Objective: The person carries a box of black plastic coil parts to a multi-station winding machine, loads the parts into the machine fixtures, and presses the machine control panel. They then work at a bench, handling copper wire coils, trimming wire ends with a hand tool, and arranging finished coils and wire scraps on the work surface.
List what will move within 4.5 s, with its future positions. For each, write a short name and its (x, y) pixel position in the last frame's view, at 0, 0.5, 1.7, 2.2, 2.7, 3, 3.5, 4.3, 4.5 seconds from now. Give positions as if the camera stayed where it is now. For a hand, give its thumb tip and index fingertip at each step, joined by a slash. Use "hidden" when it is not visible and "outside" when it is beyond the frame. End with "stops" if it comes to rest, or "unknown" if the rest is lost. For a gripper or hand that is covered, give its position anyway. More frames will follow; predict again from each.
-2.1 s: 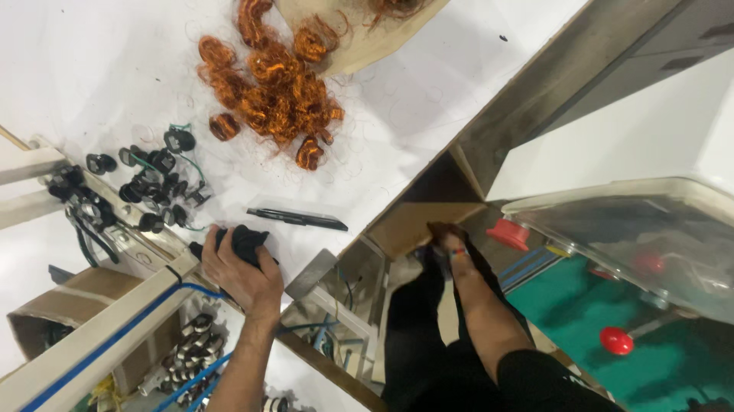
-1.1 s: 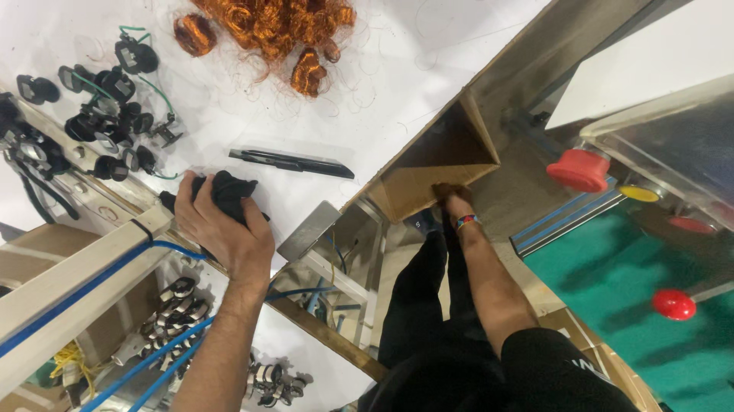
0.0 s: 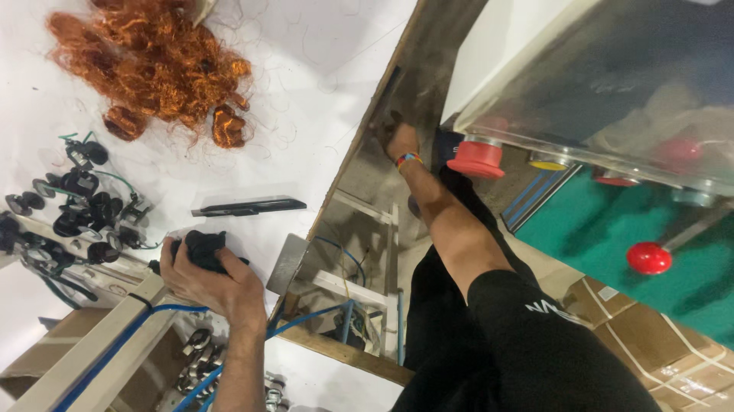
wooden drawer: (381, 117) (367, 109) hidden hidden hidden hidden hidden hidden hidden
black cloth: (203, 251) (189, 279) (178, 275) (68, 364) outside (69, 393) outside stops
black utility knife: (250, 207) (250, 207) (250, 207) (250, 207) (250, 207) (250, 207) (229, 198) (383, 142) (368, 129)
left hand: (220, 247)/(187, 241) (224, 217)/(185, 212) (229, 200)/(160, 204) (172, 263)/(147, 237) (208, 276)/(185, 268) (191, 237)/(203, 229) (170, 182)/(112, 169) outside outside
right hand: (367, 123)/(385, 103) (430, 242)/(435, 229) (407, 189)/(405, 168) (197, 219)/(201, 198) (214, 258)/(206, 271) (222, 280)/(218, 267) (248, 185)/(239, 164) (397, 147)/(388, 135) (379, 131)/(373, 131)

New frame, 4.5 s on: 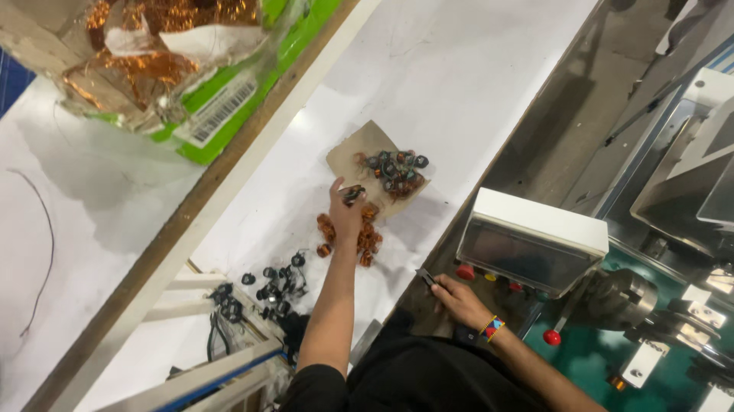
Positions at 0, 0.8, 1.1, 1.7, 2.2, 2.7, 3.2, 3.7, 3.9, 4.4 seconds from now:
black utility knife: (430, 282) (414, 325) (410, 331) (417, 342) (420, 347) (402, 332) (402, 345) (392, 338) stops
black coil bobbin with green lead: (353, 195) (381, 335) (379, 340) (391, 354) (396, 355) (371, 342) (376, 350) stops
left hand: (364, 198)/(351, 182) (391, 342)/(382, 322) (392, 349)/(381, 327) (400, 363)/(396, 344) (398, 362)/(401, 345) (380, 352)/(370, 330) (385, 361)/(376, 337) (380, 353)/(366, 339) (378, 350)/(365, 333) (382, 359)/(369, 337)
right hand: (434, 287)/(430, 289) (421, 332)/(410, 323) (412, 337)/(408, 327) (414, 350)/(427, 340) (411, 362)/(429, 345) (405, 339)/(410, 331) (406, 351)/(405, 337) (391, 346)/(396, 347) (392, 345)/(397, 361) (393, 345)/(398, 336)

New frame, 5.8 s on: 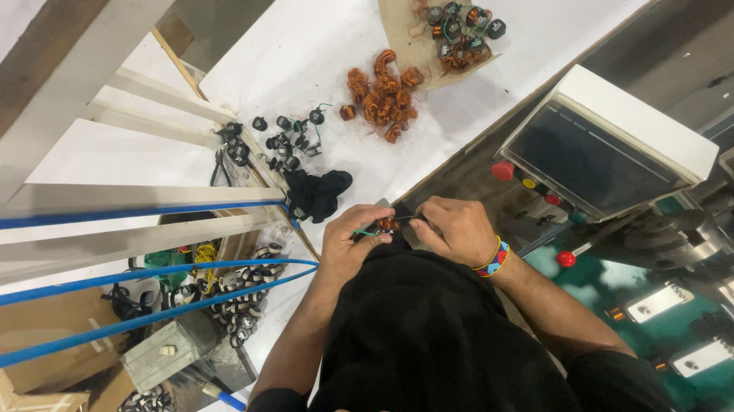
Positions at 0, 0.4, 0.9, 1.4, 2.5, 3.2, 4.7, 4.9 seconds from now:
black utility knife: (416, 217) (416, 218) (421, 241) (417, 241) (394, 222) (379, 230) (369, 229) (369, 229)
black coil bobbin with green lead: (384, 224) (385, 226) (391, 243) (393, 237) (361, 206) (361, 223) stops
left hand: (392, 240)/(390, 211) (394, 240)/(390, 212) (394, 254)/(399, 233) (390, 246)/(398, 228) (367, 215)/(367, 203) (364, 230)/(357, 218) stops
right hand: (416, 225)/(424, 220) (413, 227)/(424, 222) (417, 247)/(431, 235) (417, 248)/(429, 232) (395, 228)/(401, 224) (380, 236)/(388, 232) (376, 239)/(379, 236) (377, 240)/(379, 236)

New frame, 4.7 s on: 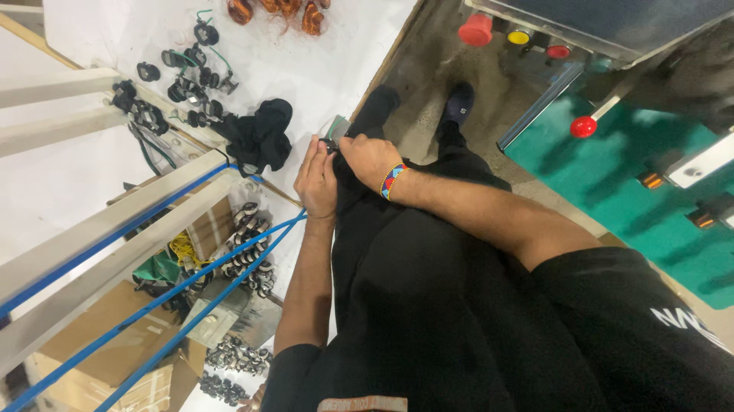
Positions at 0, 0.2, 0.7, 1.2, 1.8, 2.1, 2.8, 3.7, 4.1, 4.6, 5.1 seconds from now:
black utility knife: (341, 144) (341, 144) (339, 143) (338, 142) (334, 141) (338, 139) (353, 128) (348, 140) (350, 166) (347, 145) (353, 140)
black coil bobbin with green lead: (328, 145) (327, 145) (324, 141) (325, 143) (325, 144) (311, 138) (322, 138) (327, 149) (331, 169) (326, 160) (325, 150)
left hand: (329, 152)/(321, 142) (328, 153)/(321, 142) (326, 151)/(317, 139) (328, 151)/(319, 140) (326, 152)/(319, 140) (312, 147)/(304, 138) (337, 148)/(317, 122) (343, 161)/(320, 136) (340, 182)/(330, 153) (342, 178)/(320, 150) (331, 164)/(316, 137)
right hand: (353, 153)/(355, 148) (354, 153)/(356, 148) (350, 149)/(354, 144) (350, 150)/(353, 145) (347, 151)/(350, 147) (397, 162)/(402, 156) (360, 139)/(367, 131) (353, 150)/(360, 141) (359, 164)/(368, 153) (355, 159)/(359, 148) (351, 162)/(358, 136)

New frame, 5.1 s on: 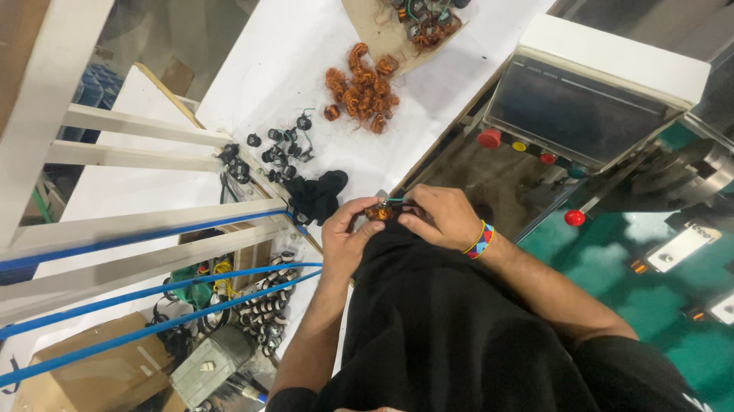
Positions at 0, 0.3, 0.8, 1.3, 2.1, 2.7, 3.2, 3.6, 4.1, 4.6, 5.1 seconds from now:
black utility knife: (406, 207) (408, 208) (408, 208) (404, 207) (393, 205) (386, 164) (399, 195) (414, 223) (416, 222) (406, 220) (408, 214)
black coil bobbin with green lead: (382, 213) (386, 210) (383, 212) (383, 211) (370, 192) (349, 175) (380, 200) (396, 223) (393, 222) (390, 218) (378, 212)
left hand: (384, 225)/(377, 202) (387, 222)/(380, 199) (387, 225)/(379, 201) (386, 223)/(380, 200) (355, 180)/(365, 176) (361, 182)/(347, 164) (389, 210)/(374, 187) (396, 238)/(397, 211) (399, 235)/(389, 208) (400, 233)/(383, 209) (391, 222)/(375, 199)
right hand: (402, 222)/(410, 206) (392, 228)/(410, 199) (392, 227)/(412, 199) (392, 227)/(408, 201) (384, 220)/(408, 202) (388, 169)/(392, 165) (398, 203)/(403, 195) (415, 227)/(422, 214) (416, 230)/(421, 217) (404, 228)/(408, 215) (407, 222)/(408, 214)

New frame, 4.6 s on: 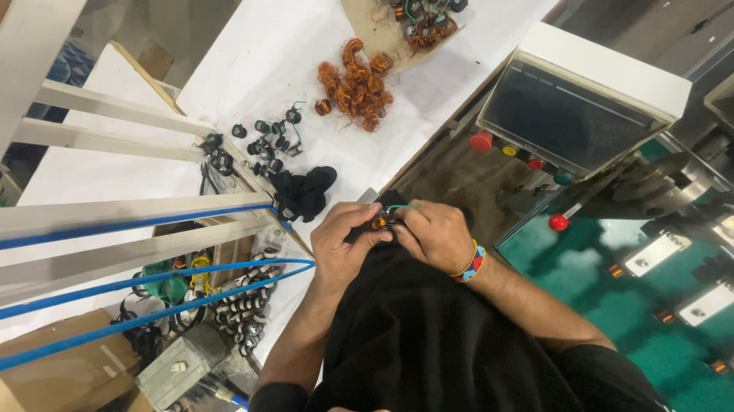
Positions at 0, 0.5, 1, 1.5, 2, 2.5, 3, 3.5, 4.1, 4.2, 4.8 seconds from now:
black utility knife: (397, 221) (400, 215) (396, 214) (397, 204) (401, 190) (403, 196) (390, 132) (381, 164) (392, 197) (393, 196) (405, 177)
black coil bobbin with green lead: (382, 219) (370, 212) (380, 214) (376, 206) (375, 203) (379, 213) (323, 161) (341, 168) (373, 196) (374, 198) (372, 184)
small copper wire bundle: hidden hidden hidden hidden hidden hidden (375, 143) (338, 145) stops
left hand: (391, 234)/(375, 209) (382, 222)/(368, 198) (391, 227)/(373, 205) (384, 214)/(374, 192) (385, 210)/(378, 188) (394, 223)/(385, 203) (338, 165)/(323, 148) (351, 177)/(338, 159) (376, 207)/(368, 186) (378, 210)/(370, 188) (378, 196)/(371, 174)
right hand: (395, 229)/(400, 216) (398, 223)/(399, 215) (394, 220)/(397, 211) (392, 212)/(396, 208) (387, 202)/(382, 192) (397, 205)/(388, 207) (382, 143)/(381, 142) (380, 170)/(372, 159) (389, 205)/(403, 205) (391, 205)/(397, 202) (401, 188)/(399, 173)

